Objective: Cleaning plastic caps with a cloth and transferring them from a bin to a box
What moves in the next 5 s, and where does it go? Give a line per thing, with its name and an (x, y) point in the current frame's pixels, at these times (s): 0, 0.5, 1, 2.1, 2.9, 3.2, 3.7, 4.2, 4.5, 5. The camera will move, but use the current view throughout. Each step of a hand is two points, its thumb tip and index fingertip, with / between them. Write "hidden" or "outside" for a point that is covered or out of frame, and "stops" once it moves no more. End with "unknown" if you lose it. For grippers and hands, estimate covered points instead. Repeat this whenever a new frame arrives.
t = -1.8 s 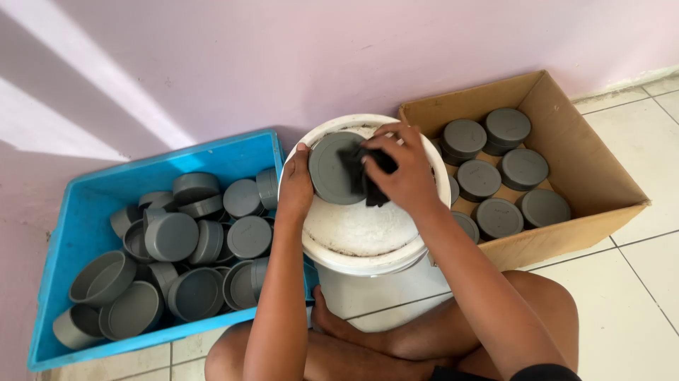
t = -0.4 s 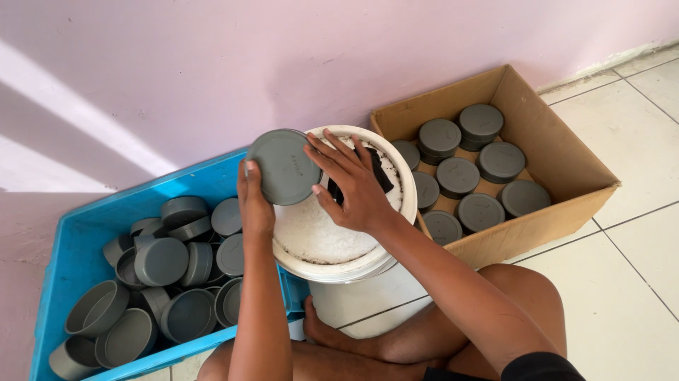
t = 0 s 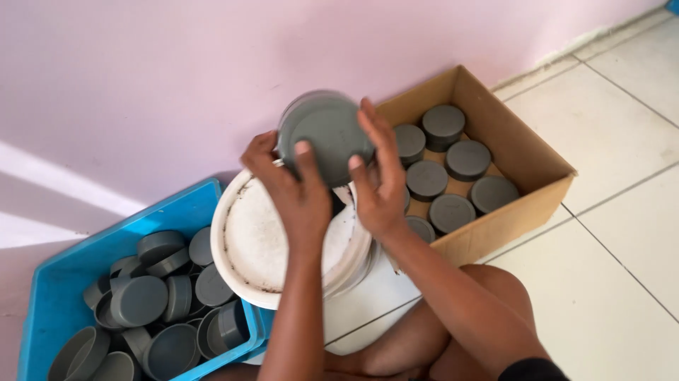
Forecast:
gray plastic cap: (324, 138) (417, 142) (371, 144) (367, 158) (369, 157) (369, 158) (367, 158) (362, 151) hidden hidden
left hand: (302, 145)/(271, 134) (415, 157)/(388, 151) (378, 154)/(357, 166) (376, 170)/(359, 181) (375, 165)/(359, 179) (377, 168)/(356, 180) (373, 171)/(356, 182) (379, 156)/(363, 159) (350, 149)/(330, 137) (181, 264)/(155, 242)
right hand: (354, 154)/(362, 107) (424, 140)/(439, 121) (389, 153)/(386, 125) (397, 166)/(376, 152) (404, 162)/(388, 149) (407, 164)/(391, 159) (398, 152)/(386, 148) (379, 135)/(361, 134) (366, 114)/(348, 105) (188, 258)/(165, 242)

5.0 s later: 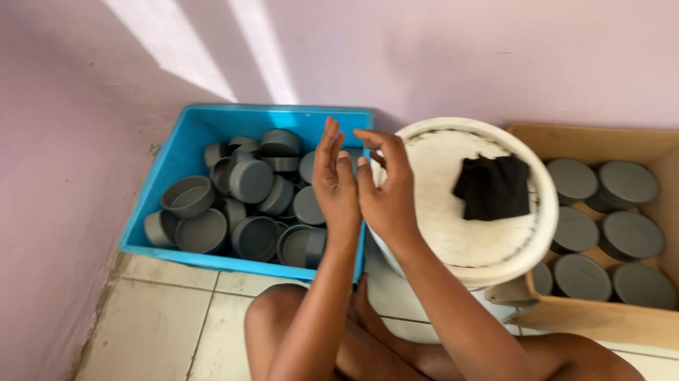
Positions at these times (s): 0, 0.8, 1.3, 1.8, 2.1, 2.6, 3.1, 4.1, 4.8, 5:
black cloth: (493, 187) (493, 187) (493, 187) (493, 187) (493, 187) (600, 133) (490, 157) (496, 150) (500, 144) (497, 141)
gray plastic cap: (310, 205) (300, 182) (287, 160) (348, 137) (457, 152) (473, 165) (472, 184) (487, 193) (501, 200) (489, 188)
left hand: (341, 161)/(331, 122) (297, 181)/(281, 196) (283, 171)/(269, 171) (297, 132)/(297, 103) (411, 131)/(421, 107) (440, 137)/(445, 116) (470, 145)/(460, 123) (478, 174)/(475, 150) (501, 185)/(508, 171) (492, 177)/(471, 123)
right hand: (365, 162)/(357, 130) (296, 189)/(323, 165) (305, 161)/(315, 147) (421, 207)/(402, 172) (534, 170)/(575, 157) (585, 158)/(661, 119) (504, 212)/(498, 161) (515, 179)/(489, 156) (534, 182)/(553, 127) (516, 180)/(536, 144)

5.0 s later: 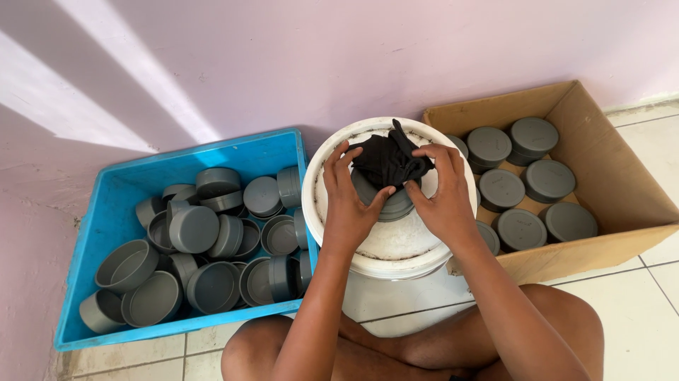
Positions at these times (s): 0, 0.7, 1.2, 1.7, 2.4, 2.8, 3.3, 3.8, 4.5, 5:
black cloth: (389, 159) (412, 171) (410, 166) (380, 179) (380, 181) (385, 182) (409, 171) (409, 177) (382, 185) (392, 173)
left hand: (391, 185)/(361, 150) (390, 183)/(375, 163) (401, 190)/(390, 163) (361, 186)/(336, 161) (376, 186)/(349, 160) (378, 186)/(353, 161) (385, 181)/(384, 173) (374, 199)/(395, 154) (367, 193)/(358, 142) (358, 181)/(355, 149)
right hand: (411, 184)/(413, 154) (451, 162)/(454, 132) (422, 185)/(440, 135) (391, 200)/(397, 153) (384, 204)/(370, 180) (378, 212)/(405, 148) (449, 152)/(455, 126) (412, 164)/(432, 139) (399, 198)/(370, 178) (397, 186)/(396, 150)

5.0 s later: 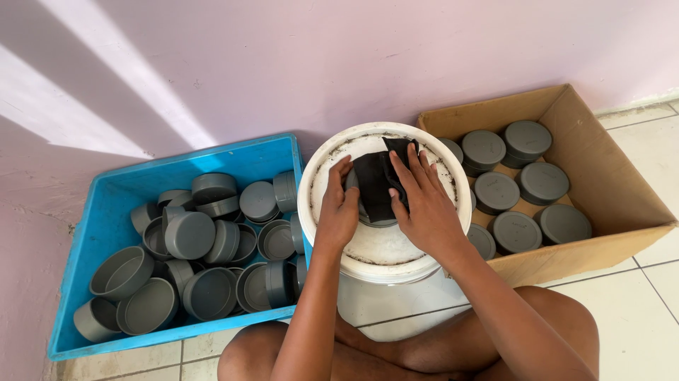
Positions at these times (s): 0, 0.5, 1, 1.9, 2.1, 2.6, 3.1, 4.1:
black cloth: (386, 178) (379, 173) (386, 174) (396, 162) (402, 176) (398, 163) (398, 166) (404, 186)
left hand: (353, 186)/(350, 154) (362, 188)/(360, 157) (358, 181)/(359, 156) (356, 178)/(364, 163) stops
right hand: (392, 191)/(390, 155) (377, 201)/(361, 173) (374, 191)/(365, 157) (380, 169)/(373, 141) (390, 196)/(377, 164) (384, 174)/(375, 147) (386, 186)/(380, 155) (386, 210)/(379, 177)

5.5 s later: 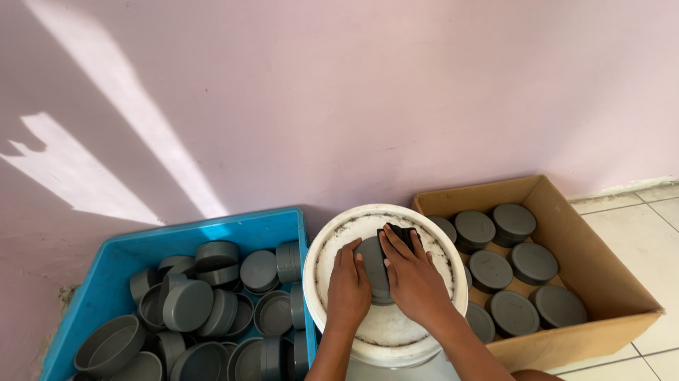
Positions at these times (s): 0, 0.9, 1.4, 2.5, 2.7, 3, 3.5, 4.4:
black cloth: (397, 246) (408, 270) (407, 275) (393, 239) (389, 239) (403, 258) (409, 239) (389, 251)
left hand: (358, 255)/(360, 241) (358, 253)/(359, 240) (356, 253)/(359, 241) (350, 255)/(349, 247) (348, 254)/(349, 249) (351, 251)/(347, 253) (355, 250)/(348, 243) (358, 253)/(359, 242)
right hand: (389, 263)/(381, 235) (403, 286)/(387, 260) (402, 293)/(386, 264) (385, 260)/(371, 238) (384, 257)/(368, 240) (402, 276)/(380, 257) (397, 259)/(398, 222) (389, 268)/(372, 246)

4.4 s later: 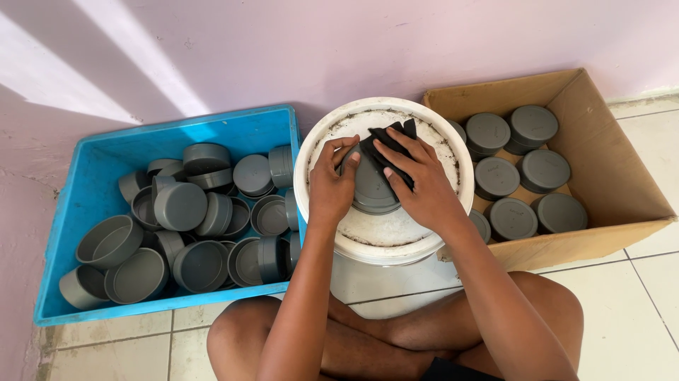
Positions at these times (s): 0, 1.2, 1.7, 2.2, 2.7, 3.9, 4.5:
black cloth: (390, 149) (387, 143) (383, 140) (385, 144) (394, 160) stops
right hand: (390, 168)/(371, 144) (386, 166)/(366, 143) (381, 161)/(365, 138) (386, 163)/(368, 139) (380, 189)/(377, 152) (392, 192)/(378, 168) (391, 182)/(374, 158)

